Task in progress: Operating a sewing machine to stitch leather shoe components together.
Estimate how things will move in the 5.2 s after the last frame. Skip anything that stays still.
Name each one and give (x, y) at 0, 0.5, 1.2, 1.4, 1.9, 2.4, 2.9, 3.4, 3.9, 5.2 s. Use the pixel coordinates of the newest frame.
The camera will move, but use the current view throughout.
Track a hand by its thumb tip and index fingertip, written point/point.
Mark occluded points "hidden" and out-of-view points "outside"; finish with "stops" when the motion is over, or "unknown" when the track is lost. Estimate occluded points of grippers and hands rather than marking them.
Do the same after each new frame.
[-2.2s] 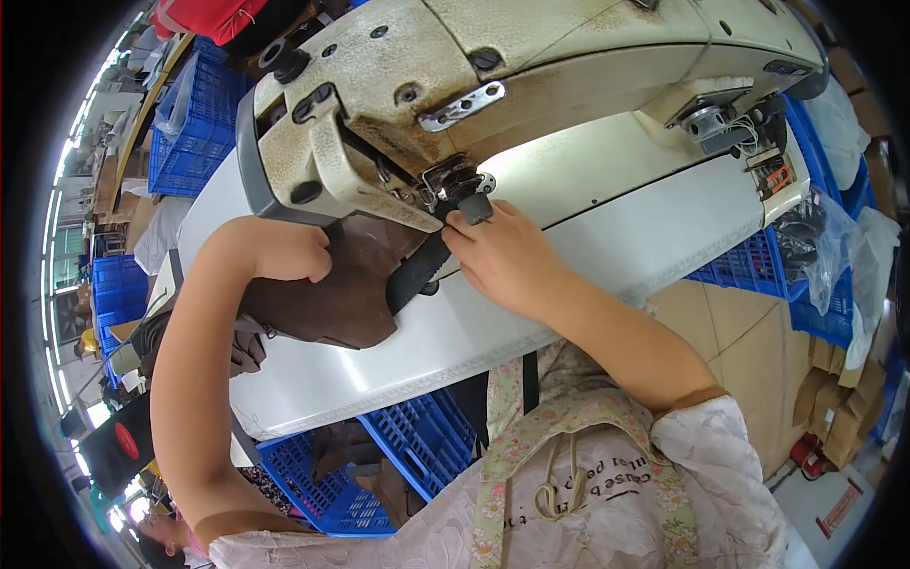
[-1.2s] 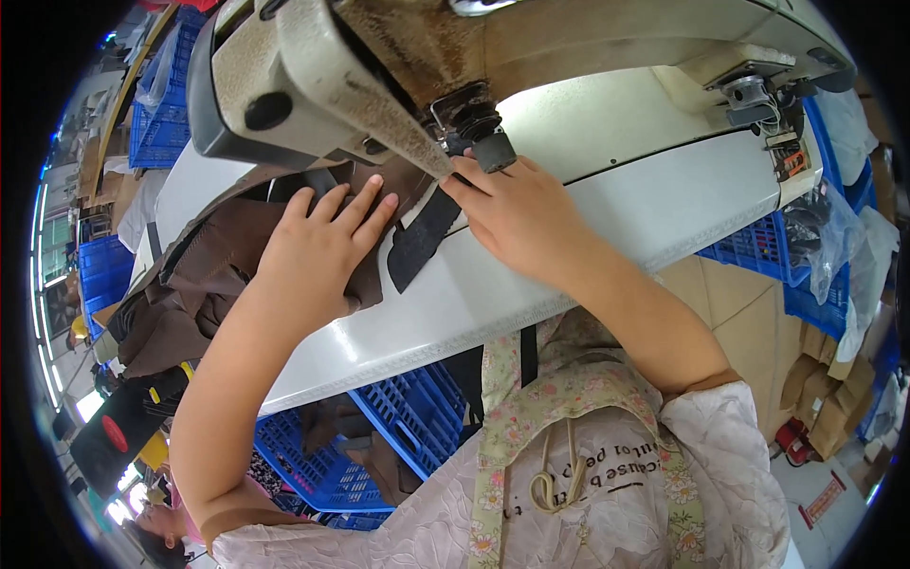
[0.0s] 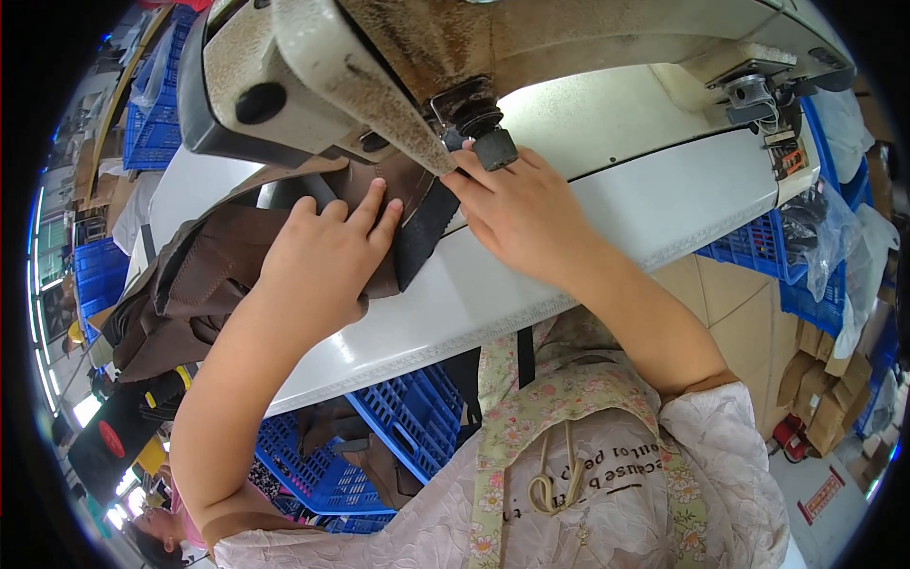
brown leather shoe upper with dark felt border: (299, 242) (296, 239) (297, 245) (295, 255) (316, 257) (318, 255) (327, 257) (347, 274) (359, 276) (356, 272)
left hand: (343, 293)/(388, 205) (350, 283)/(393, 196) (368, 298)/(395, 194) (379, 307)/(394, 200) (374, 301)/(386, 242) (380, 300)/(392, 248) (387, 301)/(397, 245) (424, 296)/(423, 247) (431, 293)/(430, 243) (425, 301)/(428, 245)
right hand: (470, 207)/(455, 177) (469, 201)/(457, 171) (466, 226)/(455, 193) (466, 232)/(452, 194) (454, 253)/(438, 231) (459, 256)/(436, 234) (462, 256)/(446, 234) (479, 246)/(463, 222) stops

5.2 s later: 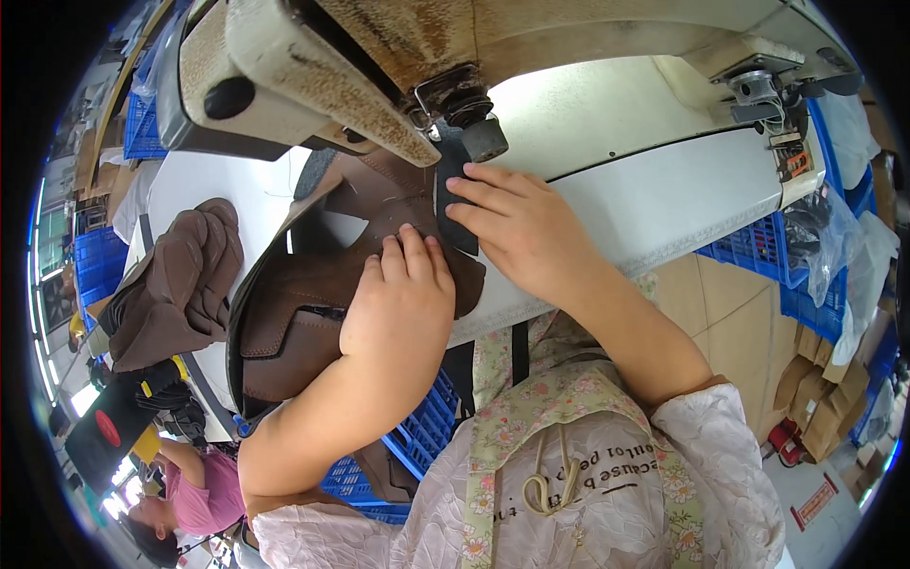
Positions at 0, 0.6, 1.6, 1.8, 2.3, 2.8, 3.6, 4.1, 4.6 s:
brown leather shoe upper with dark felt border: (348, 263) (346, 264) (352, 261) (354, 260) (357, 258) (361, 252) (362, 247) (363, 246) (376, 254)
left hand: (418, 294)/(421, 238) (408, 309)/(421, 239) (417, 300)/(423, 237) (421, 300)/(426, 236) (426, 299)/(426, 235) (437, 276)/(428, 225) (461, 230)/(433, 184) (463, 221)/(442, 179) (474, 223)/(457, 190)
right hand: (478, 235)/(458, 211) (474, 238)/(456, 214) (472, 241)/(459, 214) (473, 241)/(458, 214) (476, 239)/(462, 211) (484, 224)/(466, 197) (498, 183)/(479, 170) (504, 184)/(486, 172) (511, 181)/(481, 168)

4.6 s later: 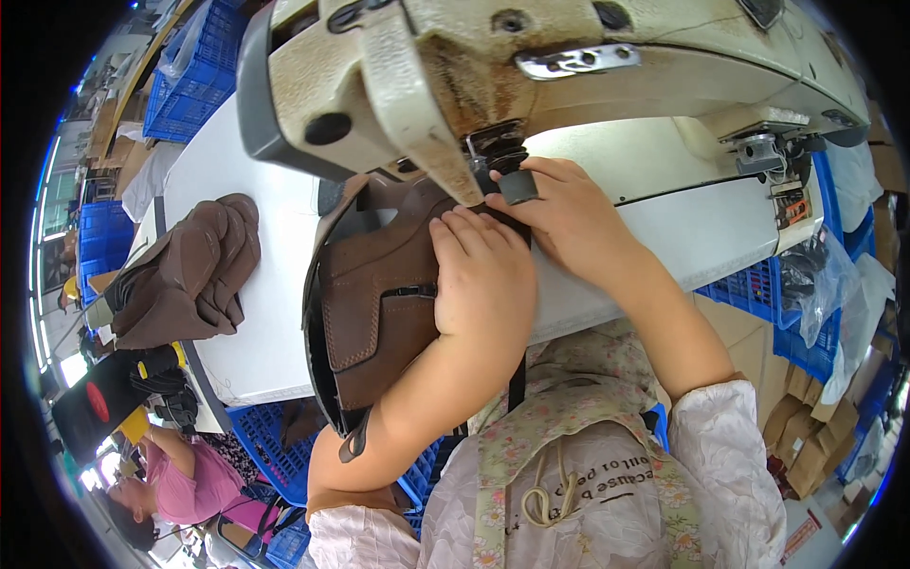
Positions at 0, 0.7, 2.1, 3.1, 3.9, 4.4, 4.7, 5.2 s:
brown leather shoe upper with dark felt border: (395, 270) (387, 264) (393, 240) (331, 247) (368, 242) stops
left hand: (490, 251)/(478, 218) (475, 280)/(469, 239) (482, 249)/(473, 221) (438, 244)/(447, 204) (423, 259)/(439, 199) stops
right hand: (528, 215)/(502, 200) (527, 214)/(498, 202) (523, 187)/(484, 180) (499, 189)/(480, 175) (495, 205)/(490, 201) stops

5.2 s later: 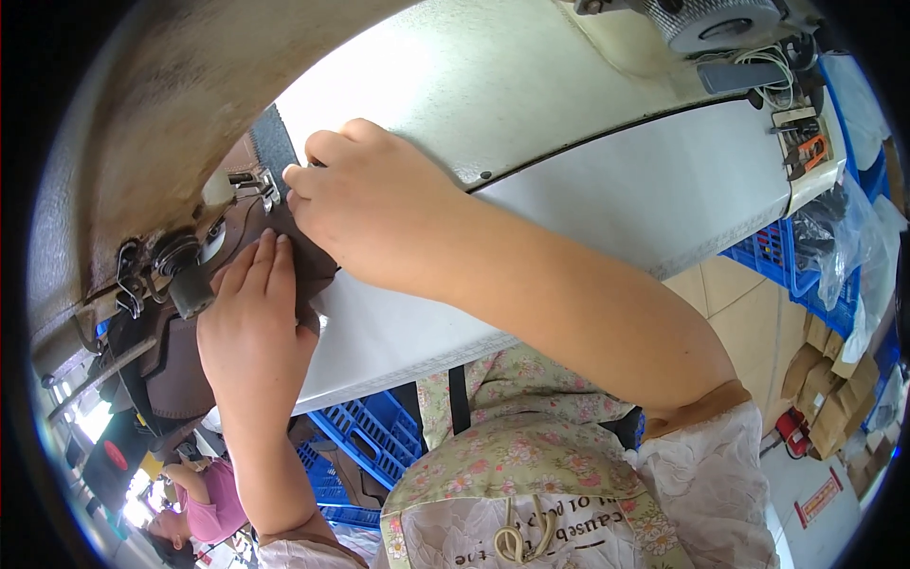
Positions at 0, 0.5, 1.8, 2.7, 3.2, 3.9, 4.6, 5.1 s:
brown leather shoe upper with dark felt border: (206, 316) (199, 333) (214, 284) (202, 255) (187, 231) (174, 226) (180, 234) (183, 216)
left hand: (280, 303)/(278, 236) (298, 306)/(285, 236) (308, 271)/(296, 236) (292, 256)/(286, 232) (283, 269)/(277, 227) (277, 263)/(278, 229) (277, 265)/(282, 227) (296, 278)/(289, 220)
right hand: (336, 222)/(329, 216) (343, 204)/(317, 194) (368, 152)/(329, 171) (396, 133)/(330, 163) (391, 156)/(408, 152) (358, 173)/(370, 169) (341, 195)/(349, 190) (355, 186)/(355, 181)

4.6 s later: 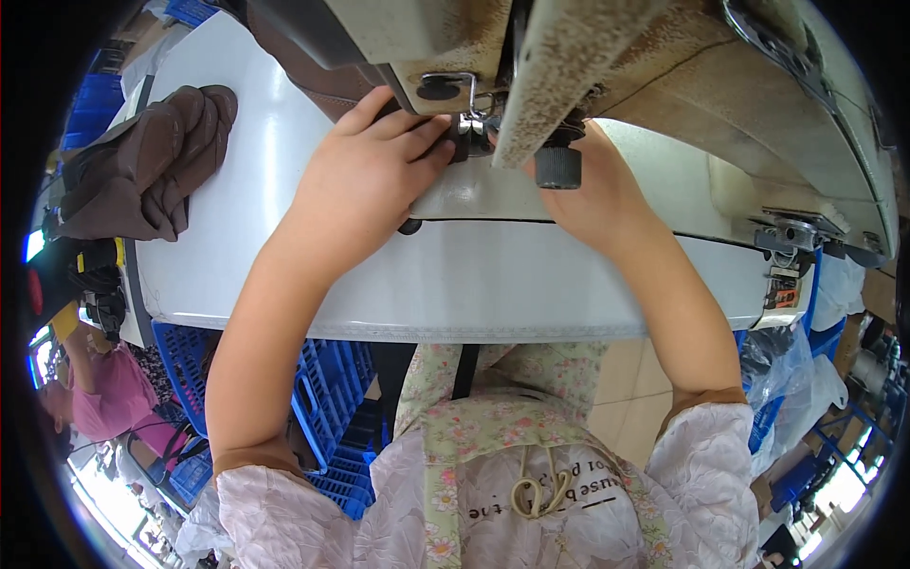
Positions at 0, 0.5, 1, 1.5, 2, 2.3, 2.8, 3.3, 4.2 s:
brown leather shoe upper with dark felt border: (327, 74) (339, 61) (332, 46) (326, 74) (282, 24) (274, 16) (292, 16) outside (329, 85)
gray sewing machine handwheel: hidden hidden hidden (874, 257) (874, 257) (874, 257) (874, 257) (867, 224) (874, 226)
left hand: (415, 175)/(443, 148) (416, 199)/(454, 147) (423, 180)/(453, 134) (419, 178)/(453, 128) (416, 182)/(450, 133) (420, 182)/(449, 138) (416, 170)/(451, 125) (399, 135)/(420, 115) (373, 148)/(412, 115)
right hand: (521, 163)/(525, 163) (527, 163)/(527, 159) (532, 157)/(543, 163) (529, 155)/(517, 143) (520, 152)/(519, 145) (523, 152)/(519, 144) (563, 218)/(546, 191) (886, 224)/(886, 218) (868, 241)/(860, 230)

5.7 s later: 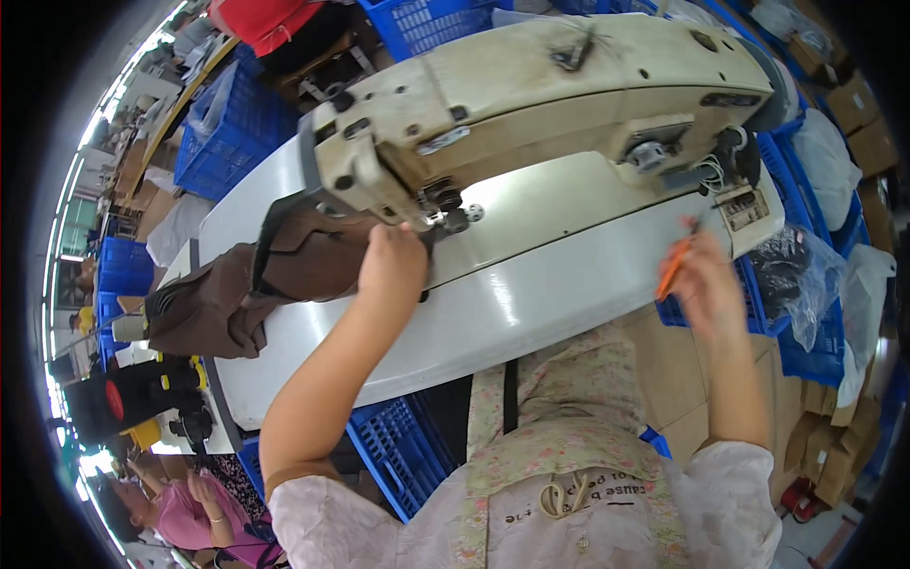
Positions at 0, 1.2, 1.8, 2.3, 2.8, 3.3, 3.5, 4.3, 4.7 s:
brown leather shoe upper with dark felt border: (324, 256) (309, 285) (300, 306) hidden hidden hidden (302, 307) stops
orange thread snips: (674, 265) (497, 326) (430, 328) (425, 318) (425, 320) (418, 317) (417, 317) (411, 321) (409, 322)
left hand: (402, 259)/(398, 239) (370, 293)/(360, 263) (355, 332)/(344, 292) unknown
right hand: (686, 250)/(678, 221) (462, 341)/(458, 288) (407, 306)/(400, 311) (409, 293)/(396, 301) (410, 294)/(396, 303) (403, 294)/(392, 305) (402, 295)/(390, 304) (395, 297)/(388, 308) (392, 296)/(387, 308)

